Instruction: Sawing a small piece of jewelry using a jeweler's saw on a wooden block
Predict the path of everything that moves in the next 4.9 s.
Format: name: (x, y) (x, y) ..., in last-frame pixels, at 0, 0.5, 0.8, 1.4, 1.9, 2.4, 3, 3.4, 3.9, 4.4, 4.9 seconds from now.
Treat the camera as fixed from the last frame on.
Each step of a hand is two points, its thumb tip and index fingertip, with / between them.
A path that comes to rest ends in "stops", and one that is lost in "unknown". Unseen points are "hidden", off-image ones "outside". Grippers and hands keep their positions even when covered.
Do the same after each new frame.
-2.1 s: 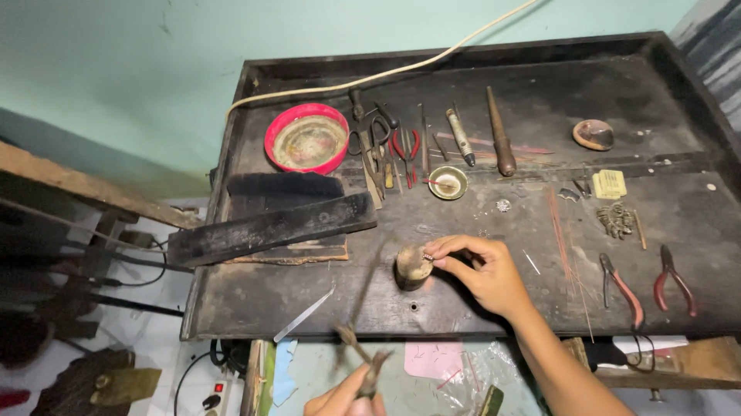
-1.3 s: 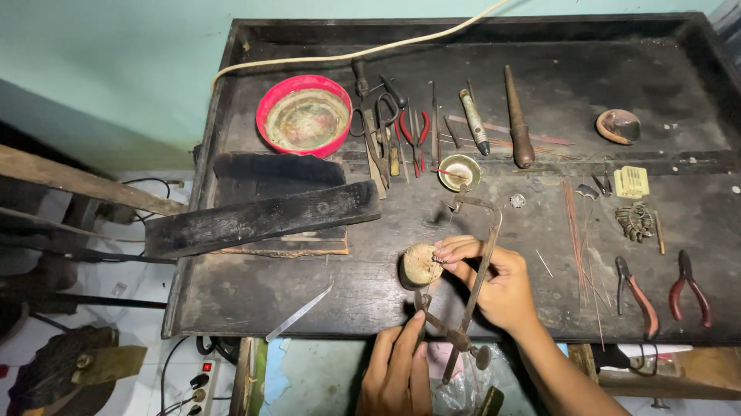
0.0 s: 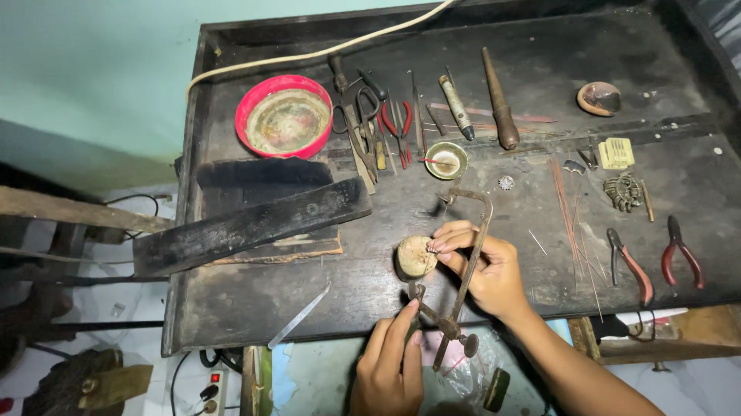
jeweler's saw: (460, 294) (464, 293) (469, 288) (466, 281) (467, 287) (465, 302) (475, 286) (469, 317) (471, 307) (473, 294) (473, 294)
left hand: (412, 334)/(415, 302) (415, 335)/(417, 304) (418, 330)/(420, 299) (418, 328)/(419, 296) (421, 330)/(418, 305) (420, 344)/(418, 327) (421, 330)/(421, 312) (410, 363)/(411, 336) (418, 348)/(414, 323) stops

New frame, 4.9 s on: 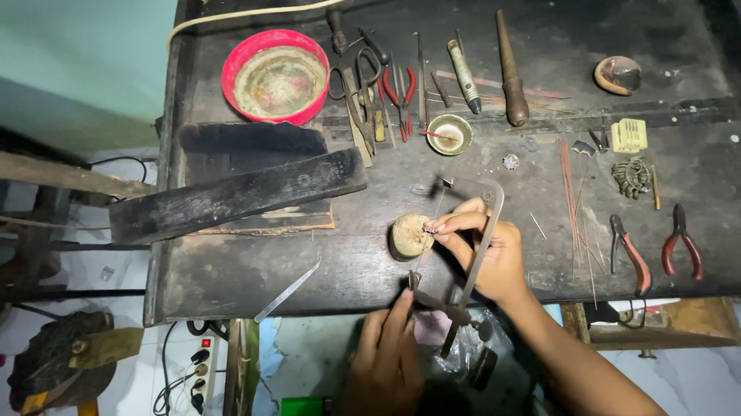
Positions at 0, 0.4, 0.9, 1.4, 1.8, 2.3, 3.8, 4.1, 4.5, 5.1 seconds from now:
jeweler's saw: (471, 278) (466, 283) (433, 301) (385, 291) (370, 285) (366, 267) (349, 295) (358, 289) (359, 288) (466, 287)
left hand: (412, 327)/(411, 306) (417, 331)/(413, 327) (397, 348)/(398, 318) (396, 347)/(396, 325) (394, 344)/(392, 321) (393, 331)/(405, 309) (380, 359)/(383, 336) (379, 348)/(373, 326) (380, 347)/(373, 320) (409, 334)/(410, 329)

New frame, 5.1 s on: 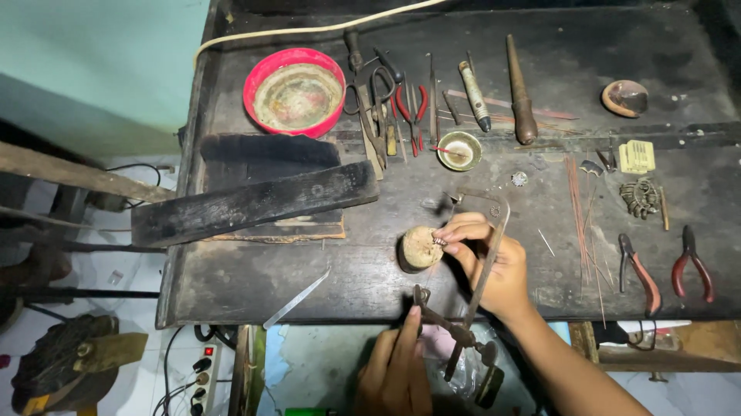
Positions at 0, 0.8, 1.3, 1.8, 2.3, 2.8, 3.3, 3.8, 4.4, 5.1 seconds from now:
jeweler's saw: (475, 298) (473, 295) (473, 295) (474, 295) (478, 289) (476, 284) (468, 289) (474, 280) (475, 292) (475, 307)
left hand: (419, 343)/(419, 339) (416, 338)/(417, 307) (417, 340)/(416, 308) (417, 337)/(417, 305) (417, 337)/(419, 300) (416, 335)/(417, 301) (415, 337)/(417, 305) (418, 328)/(418, 296) (414, 339)/(413, 309) (413, 354)/(418, 322)

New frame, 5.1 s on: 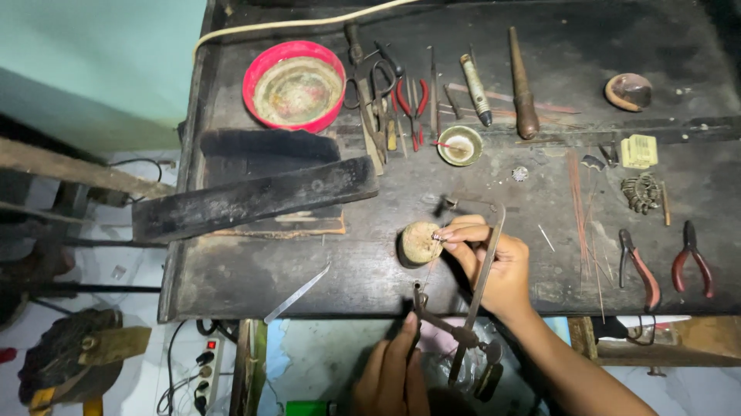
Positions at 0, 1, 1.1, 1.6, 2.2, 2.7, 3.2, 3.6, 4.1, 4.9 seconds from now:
jeweler's saw: (475, 303) (473, 309) (475, 302) (484, 281) (475, 315) (475, 316) (473, 312) (471, 312) (466, 299) (386, 289)
left hand: (413, 349)/(417, 317) (412, 355)/(414, 326) (420, 343)/(417, 330) (421, 330)/(421, 305) (411, 353)/(415, 340) (404, 361)/(414, 335) (410, 354)/(415, 329) (409, 356)/(413, 327) (408, 348)/(413, 319) (402, 358)/(407, 330)

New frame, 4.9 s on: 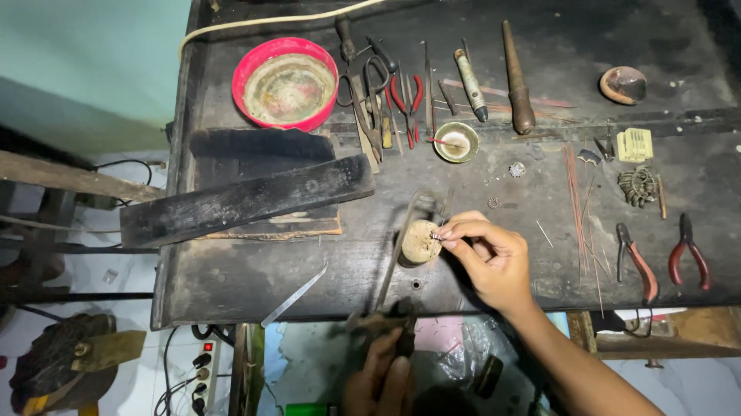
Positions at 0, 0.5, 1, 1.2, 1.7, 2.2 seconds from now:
jeweler's saw: (384, 289) (375, 273) (371, 283) (373, 274) (378, 266) (372, 279)
left hand: (402, 359)/(406, 331) (403, 347)/(408, 322) (400, 359)/(406, 334) (401, 352)/(408, 327) (405, 339)/(410, 314) (401, 353)/(407, 330)

